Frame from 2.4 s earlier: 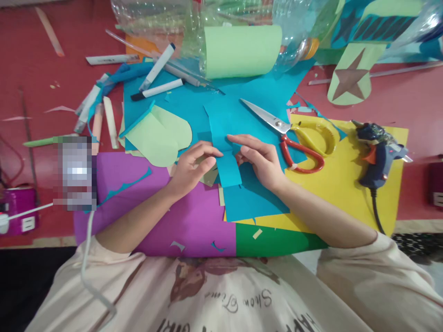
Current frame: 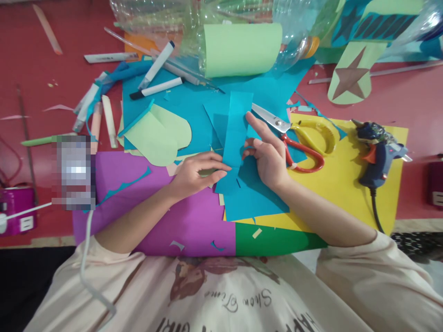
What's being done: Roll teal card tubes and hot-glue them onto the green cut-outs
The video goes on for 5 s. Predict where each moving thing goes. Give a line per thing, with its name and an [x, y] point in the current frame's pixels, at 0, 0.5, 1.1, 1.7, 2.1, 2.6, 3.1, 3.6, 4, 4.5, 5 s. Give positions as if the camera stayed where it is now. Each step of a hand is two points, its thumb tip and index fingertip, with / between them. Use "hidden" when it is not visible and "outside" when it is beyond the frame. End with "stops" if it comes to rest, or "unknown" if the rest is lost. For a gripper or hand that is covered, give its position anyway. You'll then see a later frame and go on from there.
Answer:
teal card strip: [234, 146] [234, 146] [224, 155] [215, 158] [219, 158] [221, 163] [225, 165] stops
red and yellow scissors: [284, 129] [284, 129] [284, 129] [284, 129] [285, 126] [299, 155] [282, 169] [278, 168] stops
left hand: [228, 174]/[231, 172] [228, 173]/[231, 173] [222, 168]/[226, 144] [220, 161]/[223, 141] [221, 161]/[224, 142] [218, 167]/[222, 140] [220, 173]/[227, 146] [221, 175]/[230, 151] stops
right hand: [252, 138]/[239, 118] [253, 138]/[239, 116] [244, 155]/[226, 137] [292, 142]/[288, 122] [293, 147]/[288, 122] [294, 173]/[302, 155] [282, 185]/[280, 165] [276, 188]/[274, 169] stops

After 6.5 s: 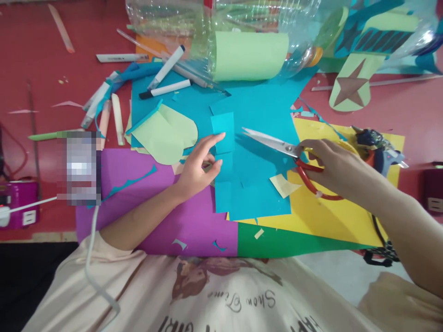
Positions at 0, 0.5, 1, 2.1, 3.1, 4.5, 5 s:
teal card strip: [224, 133] [221, 130] [211, 123] [221, 127] [224, 151] stops
short teal card piece: [224, 186] [224, 186] [227, 185] [229, 173] [241, 152] stops
red and yellow scissors: [294, 151] [293, 142] [297, 144] stops
left hand: [223, 161]/[227, 136] [223, 160]/[224, 134] [219, 153]/[215, 123] [228, 170]/[223, 131] [223, 161]/[225, 154] [224, 166]/[232, 159] [224, 166]/[233, 159]
right hand: [294, 164]/[294, 152] [278, 164]/[273, 143] [234, 185]/[217, 171] [233, 170]/[233, 166] [244, 155]/[237, 145] [236, 162]/[230, 149] [234, 162]/[229, 149]

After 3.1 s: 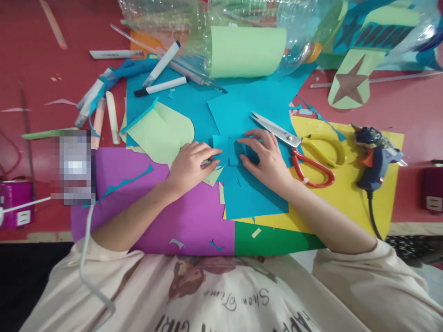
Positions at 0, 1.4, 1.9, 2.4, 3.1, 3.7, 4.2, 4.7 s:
left hand: [219, 160]/[222, 153] [221, 165]/[229, 158] [221, 165]/[230, 158] [221, 165]/[229, 158] [221, 166]/[230, 158] [221, 165]/[230, 158] [222, 165]/[230, 158] [225, 171]/[235, 161]
right hand: [241, 154]/[234, 144] [233, 161]/[228, 148] [231, 161]/[227, 148] [231, 162]/[226, 149] [231, 162]/[226, 147] [231, 162]/[227, 148] [230, 162]/[227, 147] [240, 160]/[234, 146]

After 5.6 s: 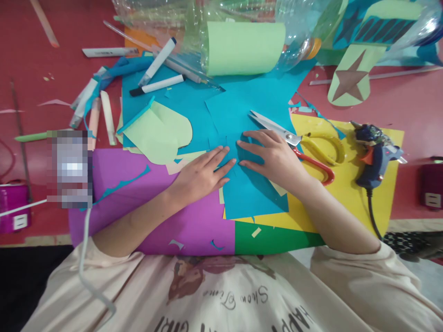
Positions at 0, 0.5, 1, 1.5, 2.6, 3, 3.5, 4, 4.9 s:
teal card strip: [218, 148] [218, 149] [218, 149] [218, 149] [219, 155] [224, 161] stops
short teal card piece: [235, 150] [235, 151] [236, 151] [236, 151] [236, 155] [242, 163] stops
white marker with black tip: [162, 84] [162, 84] [162, 84] [162, 84] [284, 94] [275, 110] [276, 116] [337, 93] [271, 165]
black marker cap: [136, 92] [136, 92] [136, 92] [136, 92] [272, 85] [269, 103] [258, 109] stops
left hand: [228, 179]/[233, 162] [216, 164]/[232, 154] [218, 167]/[232, 159] [224, 171]/[232, 159] [232, 184]/[235, 163] [236, 191]/[239, 172] stops
right hand: [239, 162]/[234, 146] [240, 161]/[233, 147] [240, 161]/[233, 147] [234, 145]/[231, 140] [271, 96]/[264, 91] [265, 109]/[263, 107] [256, 118]/[263, 92] [335, 79]/[320, 66] [245, 162]/[248, 162]

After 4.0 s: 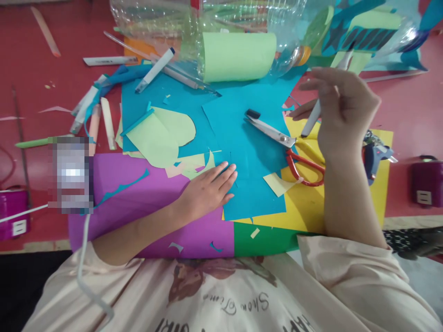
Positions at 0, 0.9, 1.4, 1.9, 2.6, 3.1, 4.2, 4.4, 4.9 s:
white marker with black tip: [324, 98] [267, 166] [263, 166] [262, 166] [266, 162] [270, 162] [282, 159] [280, 158] [285, 157]
right hand: [322, 85]/[308, 73] [242, 164]/[245, 164] [239, 163]/[242, 164] [239, 163]/[241, 166] [244, 158]/[246, 160] [248, 158]/[250, 161] [259, 157]/[260, 162] [260, 156]/[260, 161] [264, 155]/[263, 160]

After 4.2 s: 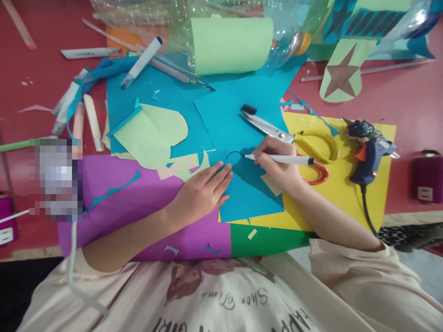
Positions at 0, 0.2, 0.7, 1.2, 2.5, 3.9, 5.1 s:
white marker with black tip: [280, 159] [278, 158] [283, 157] [286, 150] [240, 162] [251, 154] [256, 152]
right hand: [256, 156]/[257, 161] [256, 155]/[257, 160] [260, 155]/[259, 159] [262, 148]/[260, 154] [219, 160]/[224, 165] [233, 148]/[239, 156] [239, 147]/[249, 156]

